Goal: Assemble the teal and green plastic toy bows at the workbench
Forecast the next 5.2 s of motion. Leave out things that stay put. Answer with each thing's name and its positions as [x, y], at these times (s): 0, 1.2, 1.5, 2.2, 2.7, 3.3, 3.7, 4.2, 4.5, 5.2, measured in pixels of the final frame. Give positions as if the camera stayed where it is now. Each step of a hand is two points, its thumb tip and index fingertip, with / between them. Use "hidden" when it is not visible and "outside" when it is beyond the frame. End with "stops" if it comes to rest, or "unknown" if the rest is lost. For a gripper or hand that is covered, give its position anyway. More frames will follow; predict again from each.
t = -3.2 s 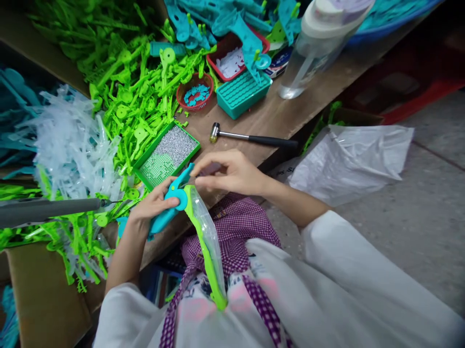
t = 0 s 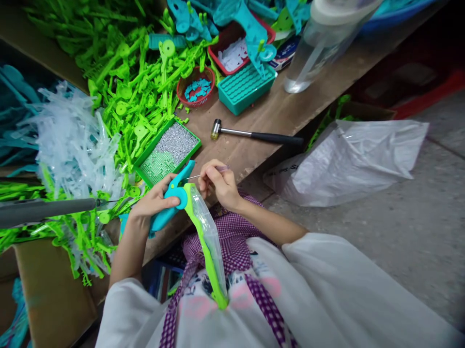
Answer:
teal and green toy bow: [163, 216] [163, 217] [163, 216] [163, 202] [149, 212] [160, 226] [171, 203] [171, 201] [174, 198] [176, 194]
small screwdriver: [202, 175] [196, 174] [204, 155] hidden hidden hidden [247, 209] [252, 201] [240, 196] [240, 197]
left hand: [179, 202]/[183, 183] [179, 201]/[182, 181] [180, 201]/[185, 181] [182, 181]/[178, 163] [227, 236]/[229, 231] [174, 162]/[179, 152] [205, 141]/[201, 135] [206, 210]/[205, 190] [204, 207]/[206, 190] [202, 207]/[207, 191]
right hand: [206, 168]/[202, 178] [200, 128]/[211, 167] [173, 135]/[194, 167] [190, 188]/[198, 195] [198, 181]/[203, 187] [216, 207]/[212, 205] [258, 190]/[246, 187] [248, 205]/[242, 204] [237, 199]/[235, 206] [239, 200]/[235, 208]

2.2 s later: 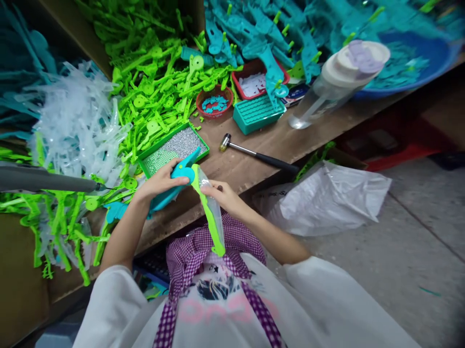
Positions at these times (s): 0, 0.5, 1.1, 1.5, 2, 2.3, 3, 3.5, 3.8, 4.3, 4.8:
teal and green toy bow: [166, 196] [150, 203] [161, 218] [168, 201] [169, 198] [173, 195] [176, 192] [183, 191] [177, 192] [178, 190] [174, 193]
small screwdriver: hidden hidden hidden [250, 216] [249, 212] [237, 207] [237, 208] [234, 208] [234, 208] [235, 211] [235, 195]
left hand: [189, 180]/[186, 163] [220, 242]/[226, 236] [194, 158]/[197, 151] [216, 149]/[211, 143] [200, 214]/[203, 194] [199, 210]/[205, 195] [197, 210]/[205, 195] [200, 208]/[209, 196] [196, 209]/[204, 197] [199, 210]/[204, 193] [203, 215]/[206, 193]
right hand: [198, 188]/[201, 196] [205, 183]/[206, 190] [215, 211]/[210, 210] [257, 203]/[244, 199] [242, 217]/[237, 215] [233, 209]/[229, 215] [234, 210]/[229, 217] [233, 209]/[229, 217] [232, 211]/[229, 218] [232, 212]/[231, 218] [253, 172]/[247, 177]

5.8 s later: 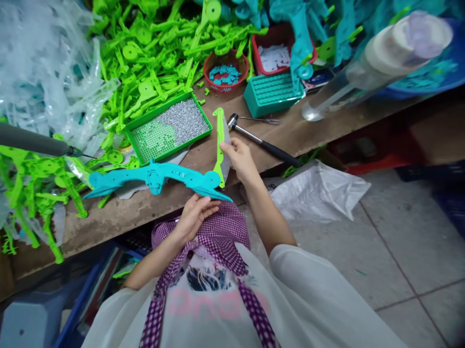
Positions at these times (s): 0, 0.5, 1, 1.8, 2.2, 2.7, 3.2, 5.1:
teal and green toy bow: [154, 176] [148, 165] [151, 163] [151, 163] [149, 177] [160, 181] [158, 183] [160, 203]
left hand: [211, 193]/[212, 192] [208, 155]/[205, 157] [211, 159]/[206, 160] [200, 165]/[196, 159] [198, 186]/[195, 170] [159, 192]/[163, 175] [155, 196]/[160, 178] [210, 193]/[206, 165]
right hand: [220, 140]/[221, 144] [237, 112]/[222, 116] unknown

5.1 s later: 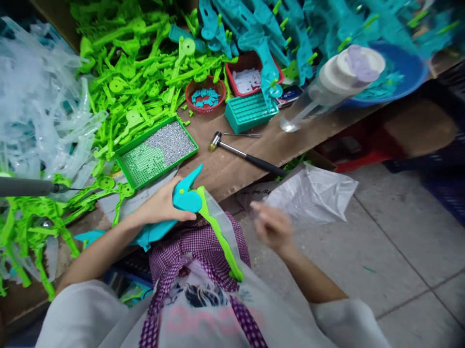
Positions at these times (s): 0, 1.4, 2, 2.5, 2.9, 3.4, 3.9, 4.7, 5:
teal and green toy bow: [149, 232] [156, 232] [153, 226] [150, 221] [149, 226] [149, 220] [152, 217] [156, 214] [154, 212]
small screwdriver: [242, 134] [219, 186] [230, 164] [214, 160] stops
small black-handled mallet: [247, 157] [247, 157] [247, 157] [247, 157] [247, 157] [247, 157] [249, 154] [225, 197] [241, 178]
left hand: [197, 216]/[193, 187] [195, 218]/[197, 192] [194, 207]/[195, 188] [190, 178]/[195, 179] [193, 201]/[195, 182] [191, 201]/[189, 165] [182, 204]/[180, 177] stops
right hand: [251, 213]/[249, 208] [216, 189]/[211, 194] [226, 165]/[220, 166] [221, 198]/[213, 181] [215, 188]/[205, 181] [232, 150]/[230, 153] [245, 157]/[245, 153] [228, 210]/[222, 191] [239, 186]/[234, 170]

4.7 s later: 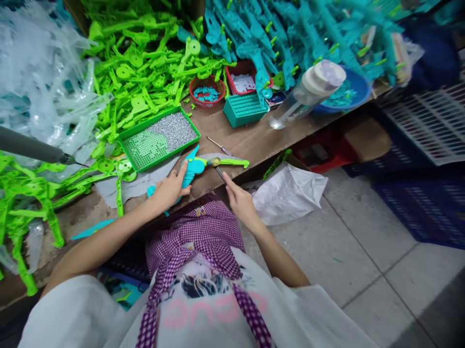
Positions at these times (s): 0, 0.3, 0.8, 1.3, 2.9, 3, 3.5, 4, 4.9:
teal and green toy bow: [160, 196] [158, 195] [161, 189] [162, 187] [175, 174] [180, 169] [175, 180] stops
small black-handled mallet: [227, 181] [241, 164] [225, 181] [252, 172] [257, 173] [248, 174] [194, 200] [161, 213] [147, 221]
left hand: [190, 188]/[186, 162] [190, 188]/[186, 161] [193, 181]/[187, 156] [192, 181]/[187, 156] [204, 171]/[205, 145] [209, 166]/[208, 141] [123, 257]/[111, 249] [123, 253]/[133, 253] [123, 250]/[132, 251]
right hand: [230, 191]/[225, 175] [240, 170]/[235, 157] [229, 185]/[221, 171] [252, 179]/[249, 161] [255, 172]/[259, 156] [248, 175]/[252, 158] [198, 204]/[191, 188] [172, 215]/[160, 205] [160, 220]/[147, 211]

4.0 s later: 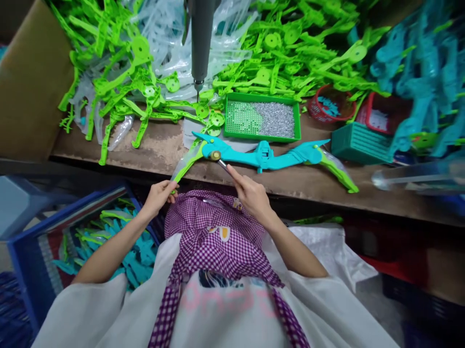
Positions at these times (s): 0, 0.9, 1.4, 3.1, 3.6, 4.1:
teal and green toy bow: [263, 157] [262, 156] [256, 156] [271, 130] [263, 128] [267, 131]
small black-handled mallet: [232, 173] [216, 171] [249, 140] [281, 83] stops
left hand: [180, 182]/[178, 188] [179, 179]/[179, 186] [177, 179]/[176, 178] [164, 89]/[157, 101] [202, 121]/[195, 121] [214, 139]/[201, 132]
right hand: [236, 182]/[228, 167] [222, 179]/[214, 164] [250, 150]/[242, 131] [252, 139]/[250, 133] [259, 133]/[254, 126] [261, 139]/[255, 128]

